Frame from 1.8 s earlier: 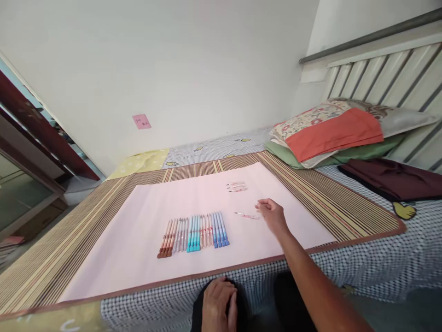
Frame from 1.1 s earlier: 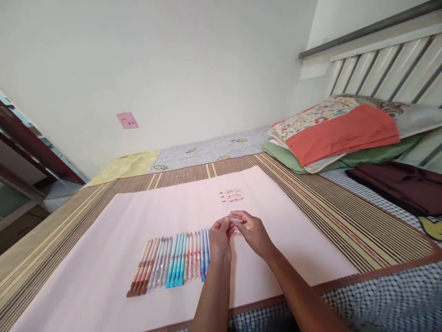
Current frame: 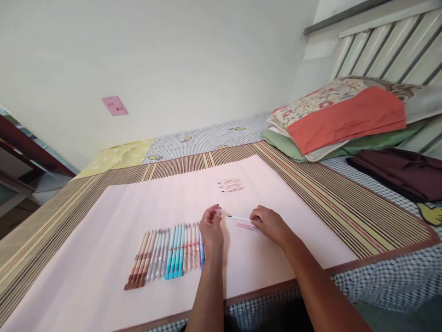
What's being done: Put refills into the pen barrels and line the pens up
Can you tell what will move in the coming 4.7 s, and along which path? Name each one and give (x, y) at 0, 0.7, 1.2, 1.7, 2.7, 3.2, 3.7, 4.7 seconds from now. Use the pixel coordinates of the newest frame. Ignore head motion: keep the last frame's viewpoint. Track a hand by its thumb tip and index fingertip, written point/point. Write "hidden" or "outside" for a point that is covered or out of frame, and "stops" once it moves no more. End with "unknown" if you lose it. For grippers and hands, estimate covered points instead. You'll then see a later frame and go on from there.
pale pink pen front section: (221, 212) (222, 213) (220, 208) (221, 207) (224, 208) (212, 206) (213, 207) (217, 209)
white pen refill: (240, 219) (247, 206) (243, 203) (240, 205) (236, 208) (219, 201) (223, 202) (230, 206)
pink patterned pen barrel: (247, 227) (247, 227) (247, 227) (247, 227) (247, 227) (247, 227) (247, 212) (254, 208)
left hand: (219, 210)/(218, 206) (215, 208)/(213, 207) (215, 209)/(213, 206) (220, 207)/(217, 205) (229, 209)/(225, 209) (212, 210)/(212, 207) (212, 207)/(212, 207) (217, 206)/(216, 212)
right hand: (257, 221)/(254, 224) (256, 205)/(255, 204) (256, 201)/(255, 202) (256, 202)/(252, 202) (248, 207)/(246, 206) (246, 214)/(245, 212) (245, 212)/(249, 218) (250, 209)/(248, 206)

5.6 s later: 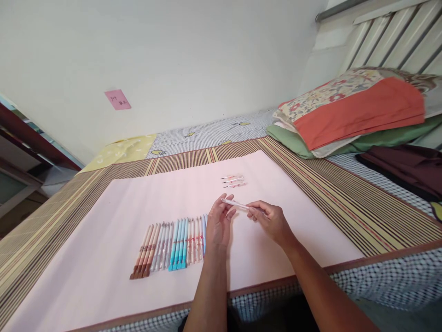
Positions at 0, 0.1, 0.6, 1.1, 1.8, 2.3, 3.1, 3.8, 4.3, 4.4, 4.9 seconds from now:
pale pink pen front section: (228, 201) (228, 202) (229, 203) (228, 203) (225, 204) (226, 205) (219, 203) stops
left hand: (225, 203)/(225, 197) (224, 201)/(225, 200) (227, 203)/(227, 195) (231, 205)/(229, 196) (230, 203)/(229, 208) (231, 203)/(230, 209) (222, 200)/(221, 207) (225, 202)/(223, 200) (220, 201)/(220, 206) stops
right hand: (250, 208)/(247, 209) (249, 209)/(246, 209) (249, 209)/(245, 213) (251, 208)/(247, 214) (248, 209)/(245, 215) (248, 209)/(245, 214) (244, 216)/(243, 208) (253, 209)/(246, 206) (253, 209)/(242, 205) (247, 215)/(242, 208) (245, 213)/(242, 212)

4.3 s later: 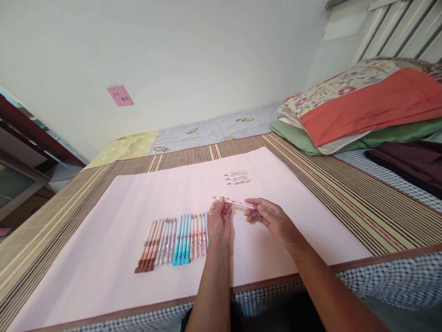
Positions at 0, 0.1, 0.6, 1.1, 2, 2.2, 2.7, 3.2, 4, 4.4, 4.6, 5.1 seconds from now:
pale pink pen front section: (221, 199) (221, 200) (221, 200) (227, 203) (226, 216) (225, 217) (222, 219) stops
pink patterned pen barrel: (243, 205) (243, 206) (242, 206) (237, 216) (230, 237) (229, 238) stops
left hand: (224, 197)/(223, 203) (224, 197)/(224, 203) (225, 198)/(225, 205) (218, 195)/(214, 195) (197, 201)/(196, 199) (197, 201)/(197, 199) (199, 201)/(198, 199) (198, 201)/(198, 199) (199, 199)/(200, 198) stops
right hand: (257, 206)/(246, 202) (250, 211)/(245, 205) (249, 210)/(246, 208) (238, 221)/(241, 225) (230, 237)/(230, 233) (230, 238)/(227, 234) (229, 243)/(226, 235) (237, 232)/(236, 233) (246, 219)/(245, 223) (254, 188)/(249, 184) (250, 181)/(243, 177) (250, 183)/(243, 181)

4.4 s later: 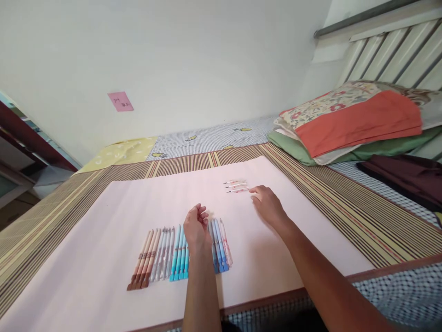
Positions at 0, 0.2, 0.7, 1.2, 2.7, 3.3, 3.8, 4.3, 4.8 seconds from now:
white pen refill: (237, 192) (237, 192) (237, 191) hidden (241, 210) (243, 211) (244, 198) (245, 199) (242, 202)
white and red patterned pen barrel: (242, 190) (242, 190) (241, 195) hidden (243, 215) stops
left hand: (199, 206)/(199, 206) (199, 206)/(200, 205) (200, 206)/(202, 204) (202, 206)/(204, 204) (227, 206)/(223, 202) (230, 203)/(226, 201) (222, 202)/(220, 207) (217, 204)/(217, 206) (225, 201)/(223, 206)
right hand: (255, 196)/(249, 192) (250, 189)/(243, 185) (251, 192)/(242, 189) unknown

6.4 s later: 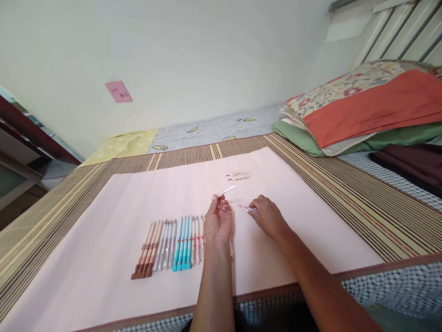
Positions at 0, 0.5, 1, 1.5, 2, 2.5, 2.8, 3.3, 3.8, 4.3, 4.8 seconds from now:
white and red patterned pen barrel: (249, 208) (251, 192) (252, 194) (248, 197) (239, 201) stops
left hand: (216, 195)/(217, 196) (214, 196)/(215, 198) (214, 194)/(215, 200) (218, 192)/(218, 202) (224, 196)/(222, 194) (226, 193)/(223, 198) (230, 198)/(226, 191) (229, 196)/(226, 193) (228, 194)/(226, 195) stops
right hand: (252, 211)/(251, 212) (255, 195)/(253, 194) (255, 196)/(253, 193) (253, 199)/(249, 195) (249, 199)/(248, 207) (249, 199)/(249, 206) (252, 197)/(256, 210) stops

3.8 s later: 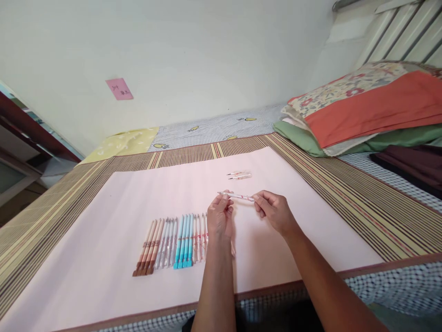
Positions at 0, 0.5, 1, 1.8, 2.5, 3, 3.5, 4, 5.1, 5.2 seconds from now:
pale pink pen front section: (225, 194) (224, 194) (224, 193) (221, 193) (224, 193) (223, 194) (224, 193) (231, 195) (233, 215) (232, 216)
white and red patterned pen barrel: (245, 197) (244, 197) (243, 198) (244, 199) (249, 205) (246, 206) (245, 208) (244, 217) (243, 236) (241, 237)
left hand: (230, 192)/(228, 193) (231, 192)/(229, 195) (231, 191)/(230, 194) (225, 192)/(224, 191) (229, 194)/(228, 188) (226, 195)/(224, 186) (227, 195)/(228, 188) (235, 198)/(238, 191) (217, 194)/(217, 193) (218, 194)/(218, 194)
right hand: (253, 196)/(258, 208) (253, 195)/(257, 208) (251, 196)/(256, 209) (255, 198)/(245, 197) (262, 206)/(245, 200) (258, 212)/(246, 203) (256, 219)/(245, 206) (244, 218)/(239, 214) (234, 237)/(236, 226) (233, 237)/(234, 224)

